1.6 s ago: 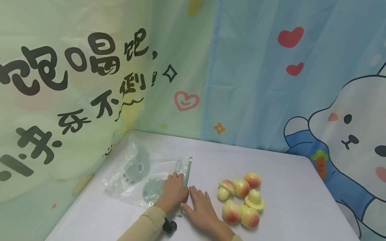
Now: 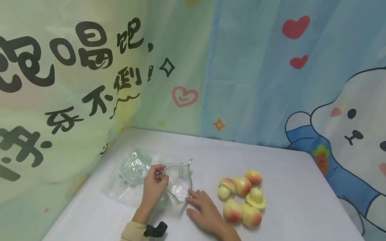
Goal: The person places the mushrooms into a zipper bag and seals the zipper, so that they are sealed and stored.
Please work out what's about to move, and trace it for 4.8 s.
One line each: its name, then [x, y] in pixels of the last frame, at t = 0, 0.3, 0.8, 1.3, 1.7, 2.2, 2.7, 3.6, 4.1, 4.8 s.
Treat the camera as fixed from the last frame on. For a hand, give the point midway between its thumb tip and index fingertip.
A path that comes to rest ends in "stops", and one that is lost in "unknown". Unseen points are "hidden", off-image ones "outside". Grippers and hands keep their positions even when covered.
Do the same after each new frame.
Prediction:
yellow toy mushroom with red cap: [251, 216] [251, 216] [251, 216] [251, 216] [251, 216] [250, 214] [252, 212] [208, 180] [187, 183] [185, 187]
left hand: [172, 170] [170, 169] [176, 171] [176, 172] [176, 171] [176, 172] [178, 172] [178, 173] [179, 173] [184, 176]
right hand: [191, 200] [192, 200] [195, 194] [230, 187] [258, 200] [253, 208] [256, 207] [214, 179] [194, 180] [190, 183]

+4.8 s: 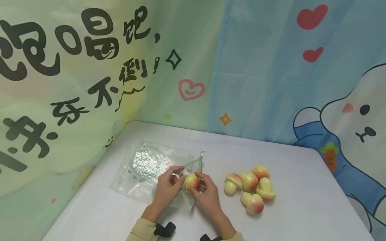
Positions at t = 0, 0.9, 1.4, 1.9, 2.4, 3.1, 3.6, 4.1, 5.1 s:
yellow toy mushroom with red cap: [253, 203] [253, 203] [253, 203] [253, 203] [250, 207] [250, 209] [237, 197] [216, 185] [192, 178]
right hand: [196, 179] [199, 179] [219, 177] [253, 186] [256, 196] [253, 200] [243, 193] [222, 181] [200, 175]

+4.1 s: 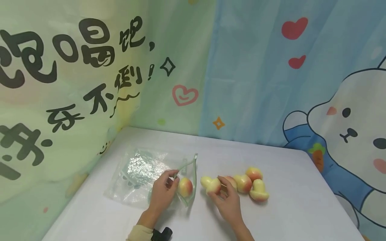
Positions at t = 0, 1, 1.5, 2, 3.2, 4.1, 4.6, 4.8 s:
yellow toy mushroom with red cap: [211, 185] [187, 180] [185, 182] [188, 180] [186, 174] stops
yellow toy mushroom with red cap: [230, 183] [230, 183] [230, 183] [230, 183] [224, 182] [218, 180] [203, 180] [199, 181]
right hand: [217, 183] [195, 178] [190, 181] [198, 180] [230, 178] [223, 179] [208, 180] [204, 180]

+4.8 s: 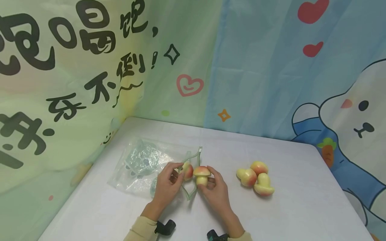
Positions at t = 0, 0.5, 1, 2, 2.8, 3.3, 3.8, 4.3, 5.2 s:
yellow toy mushroom with red cap: [201, 175] [192, 177] [188, 178] stops
yellow toy mushroom with red cap: [264, 185] [264, 185] [264, 185] [264, 185] [264, 185] [264, 181] [270, 178] [264, 171] [213, 177]
right hand: [207, 174] [197, 175] [192, 175] [226, 169] [274, 170] [268, 176] [273, 173] [267, 167] [218, 173]

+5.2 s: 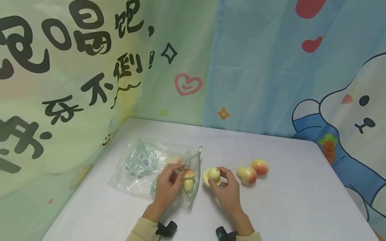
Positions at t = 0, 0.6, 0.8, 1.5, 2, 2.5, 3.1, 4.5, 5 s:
yellow toy mushroom with red cap: [212, 177] [199, 178] [194, 178] [188, 179] [187, 182] [187, 185] stops
yellow toy mushroom with red cap: [247, 175] [247, 175] [247, 175] [247, 175] [247, 175] [247, 175] [247, 175] [245, 174] [237, 172]
right hand: [218, 173] [205, 175] [201, 173] [192, 177] [190, 178] [218, 166] [258, 164] [248, 170] [241, 168]

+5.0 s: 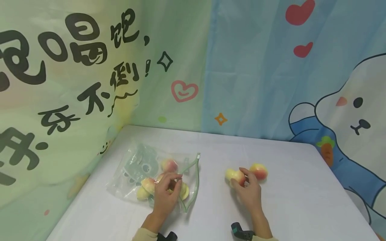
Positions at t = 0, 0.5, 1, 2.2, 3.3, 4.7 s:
yellow toy mushroom with red cap: [235, 177] [216, 178] [198, 187] [187, 191] [186, 186] [186, 186]
right hand: [239, 172] [221, 175] [203, 183] [191, 188] [212, 176] [262, 167]

